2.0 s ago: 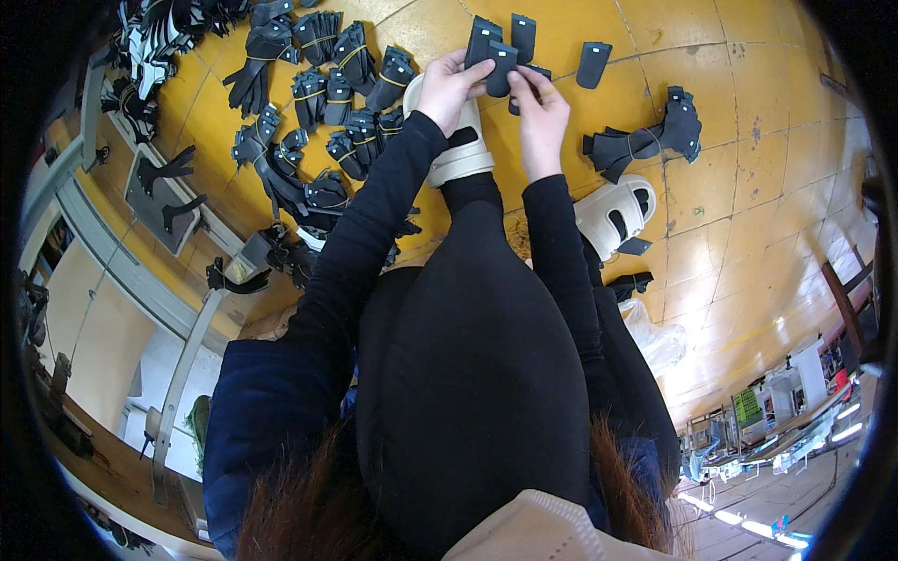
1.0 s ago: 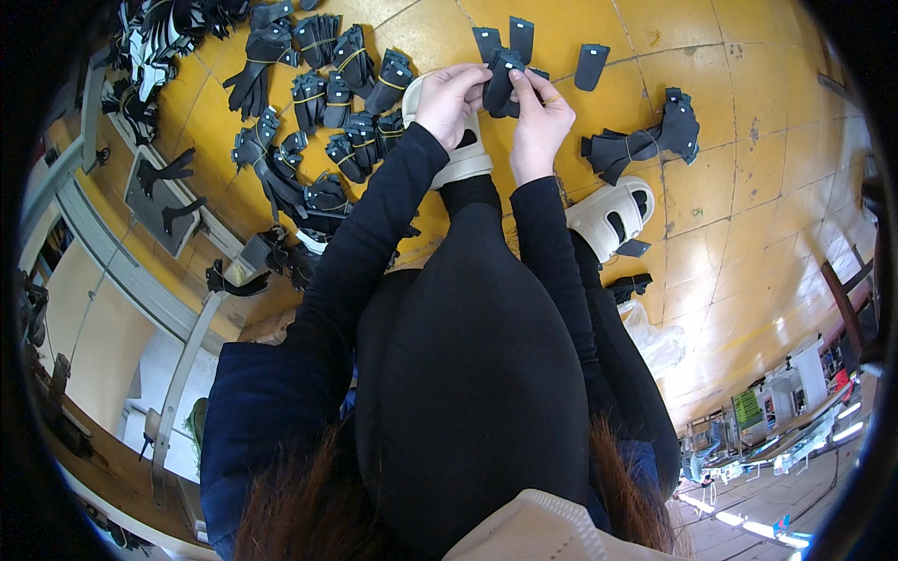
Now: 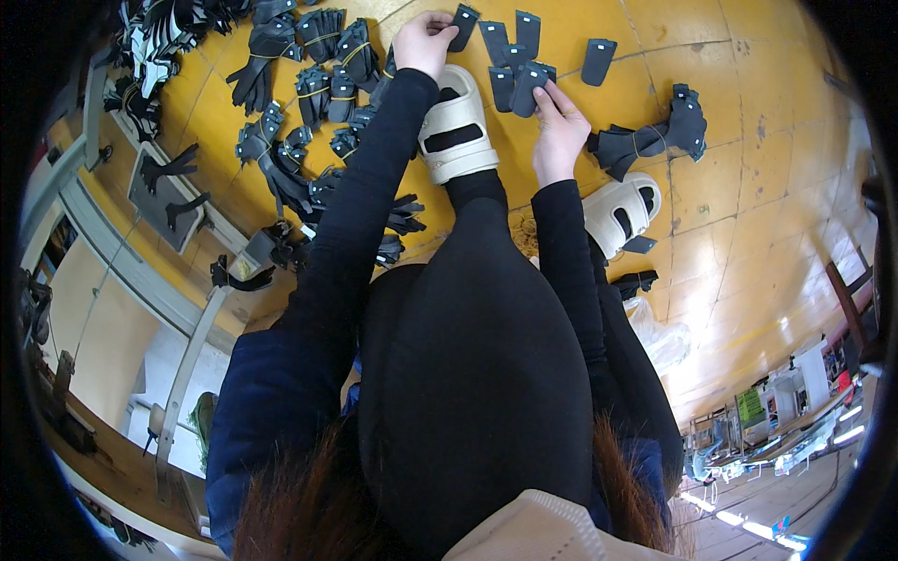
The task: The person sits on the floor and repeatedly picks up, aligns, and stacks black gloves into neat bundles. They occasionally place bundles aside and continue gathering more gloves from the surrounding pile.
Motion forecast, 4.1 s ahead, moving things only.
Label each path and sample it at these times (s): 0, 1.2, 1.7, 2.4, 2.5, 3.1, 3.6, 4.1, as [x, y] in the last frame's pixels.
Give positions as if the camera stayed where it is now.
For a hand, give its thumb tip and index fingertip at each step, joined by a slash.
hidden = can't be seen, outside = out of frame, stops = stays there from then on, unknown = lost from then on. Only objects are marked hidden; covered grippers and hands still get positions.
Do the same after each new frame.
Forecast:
small stack of black glove pieces: [529, 88] [512, 95] [489, 58] [447, 55] [448, 61] [452, 73] [429, 38] [454, 53]
left hand: [457, 30]/[448, 19] [501, 78]/[500, 68] [475, 61]/[474, 52] [438, 28]/[457, 35] [439, 33]/[461, 44] [447, 43]/[459, 66] [445, 41]/[442, 32] [461, 64]/[471, 43]
right hand: [539, 91]/[549, 81] [528, 100]/[525, 109] [553, 108]/[556, 113] [554, 107]/[555, 108] [556, 105]/[555, 107] [545, 58]/[549, 58] [502, 47]/[503, 32] [477, 54]/[477, 46]

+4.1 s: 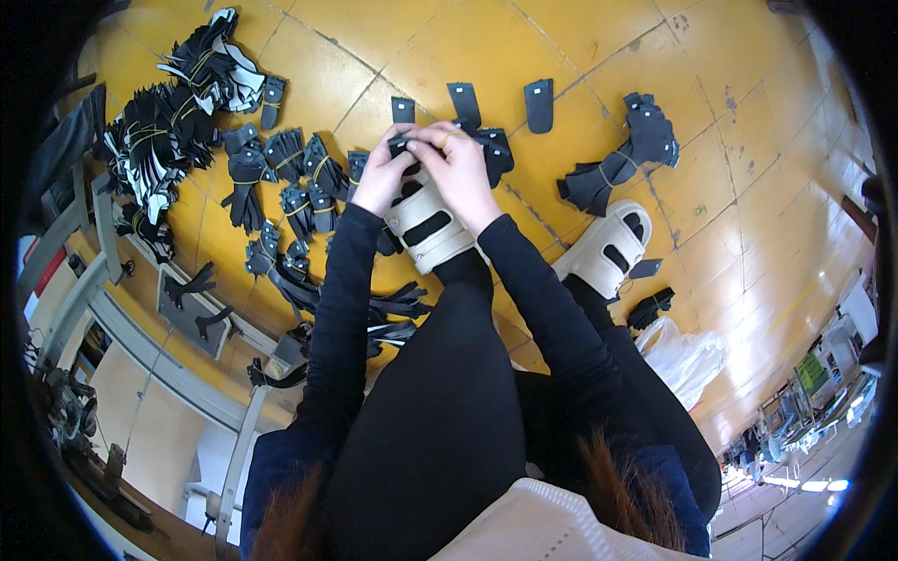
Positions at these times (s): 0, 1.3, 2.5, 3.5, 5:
small stack of black glove pieces: [400, 146] [378, 169] [370, 167] [429, 128] hidden
stack of black glove pieces: [539, 105] [539, 105] [539, 105] [534, 104] [509, 67]
left hand: [412, 153]/[415, 128] [355, 142]/[375, 149] [348, 142]/[365, 150] [425, 124]/[412, 102] [484, 64]/[482, 55]
right hand: [418, 143]/[417, 134] [499, 168]/[511, 150] [502, 164]/[508, 154] [529, 116]/[559, 98] [524, 70]/[526, 58]

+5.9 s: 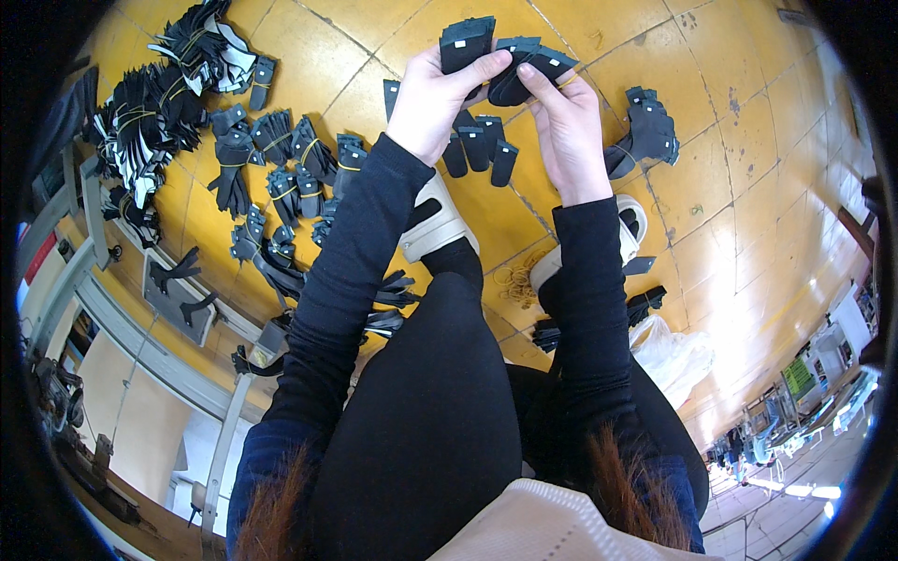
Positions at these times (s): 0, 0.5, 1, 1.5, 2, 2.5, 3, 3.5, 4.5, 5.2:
stack of black glove pieces: [526, 70] [530, 86] [530, 85] [545, 92] [520, 87] [478, 74] stops
thin stack of black glove pieces: hidden hidden hidden hidden hidden hidden [457, 151] [458, 139] [443, 147] [398, 175]
rubber-banded bundle of black glove pieces: hidden hidden hidden hidden hidden hidden [334, 223] [334, 223] [334, 223] [327, 188]
left hand: [495, 54]/[496, 45] [457, 60]/[471, 48] [470, 65]/[481, 56] [483, 61]/[492, 59] [493, 57]/[476, 41] [407, 110]/[419, 109] [388, 183]/[385, 169] [276, 81]/[273, 75] [390, 216]/[359, 209] [328, 193]/[326, 149]
right hand: [528, 70]/[524, 54] [533, 76]/[525, 72] [525, 69]/[526, 62] [541, 75]/[541, 66] [536, 76]/[527, 68] [545, 67]/[558, 54] [462, 144]/[462, 140] [464, 128]/[465, 115] [446, 148]/[450, 135] [406, 167]/[400, 148]

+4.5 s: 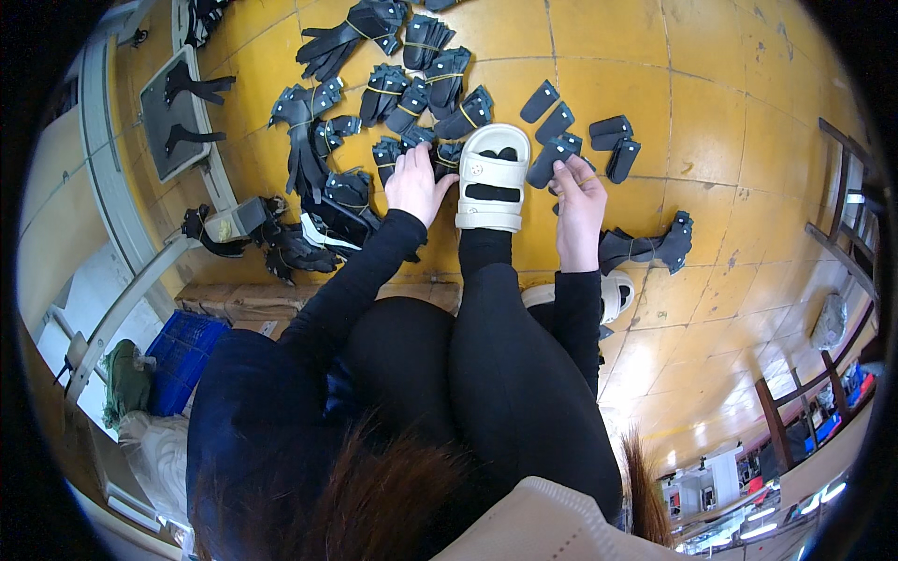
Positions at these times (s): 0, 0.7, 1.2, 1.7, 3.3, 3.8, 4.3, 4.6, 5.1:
thin stack of black glove pieces: [553, 160] [561, 165] [602, 164] [558, 143] [585, 159] [593, 168] [586, 175] [617, 151] [604, 156]
rubber-banded bundle of black glove pieces: [418, 143] [498, 126] [505, 127] [447, 98] [537, 143] [539, 142] [539, 143] [546, 135] [549, 138]
left hand: [450, 176]/[429, 152] [495, 130]/[505, 96] [486, 118]/[532, 106] [435, 91]/[474, 72] [542, 166]/[539, 89] [538, 165]/[541, 98] [549, 174]/[563, 120] [530, 87]/[575, 118] [539, 108]/[568, 124]
right hand: [558, 163]/[561, 155] [575, 165]/[574, 149] [607, 156]/[620, 133] [568, 159]/[559, 160] [568, 160]/[571, 142] [577, 170]/[584, 158] [587, 170]/[590, 144] [637, 151]/[657, 117] [620, 161]/[632, 127]

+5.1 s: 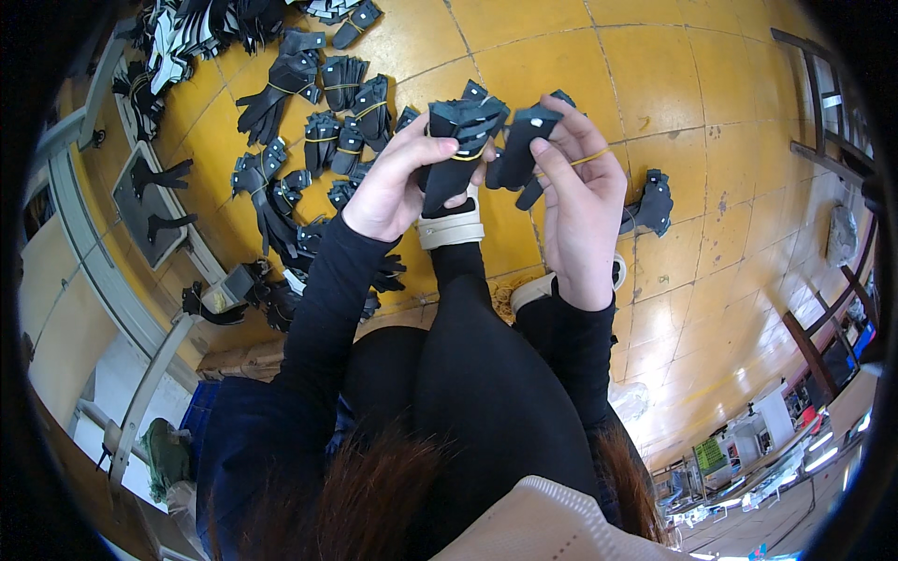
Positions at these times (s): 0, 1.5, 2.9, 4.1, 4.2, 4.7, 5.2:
rubber-banded bundle of black glove pieces: [457, 147] [470, 158] [395, 145] [476, 101] [483, 105] [497, 115] [503, 119]
left hand: [438, 121]/[481, 124] [447, 121]/[470, 136] [411, 167]/[415, 137] [495, 128]/[500, 100] [505, 134]/[508, 107] [514, 145]/[512, 122] [505, 152]/[499, 121]
right hand: [541, 146]/[547, 105] [502, 168]/[503, 160] [468, 92]/[479, 95] [541, 135]/[542, 112] [541, 135]/[537, 122] [562, 132]/[553, 129] [554, 139]/[557, 128]

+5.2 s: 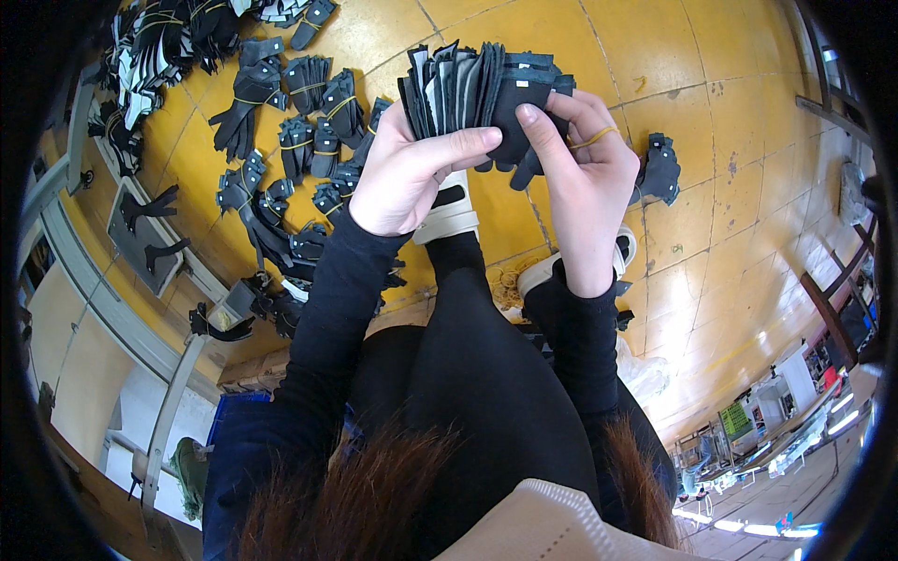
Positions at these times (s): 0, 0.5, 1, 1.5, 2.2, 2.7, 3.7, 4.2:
left hand: [477, 136]/[467, 101] [505, 141]/[492, 93] [494, 140]/[487, 102] [477, 130]/[474, 103] [462, 121]/[471, 104] [510, 148]/[504, 110] [505, 135]/[489, 98] [505, 143]/[490, 104]
right hand: [532, 114]/[535, 100] [521, 121]/[526, 103] [526, 116]/[528, 109] [533, 115]/[528, 104] [536, 116]/[531, 113] [518, 119]/[529, 113] [539, 110]/[585, 92] [507, 119]/[535, 99]

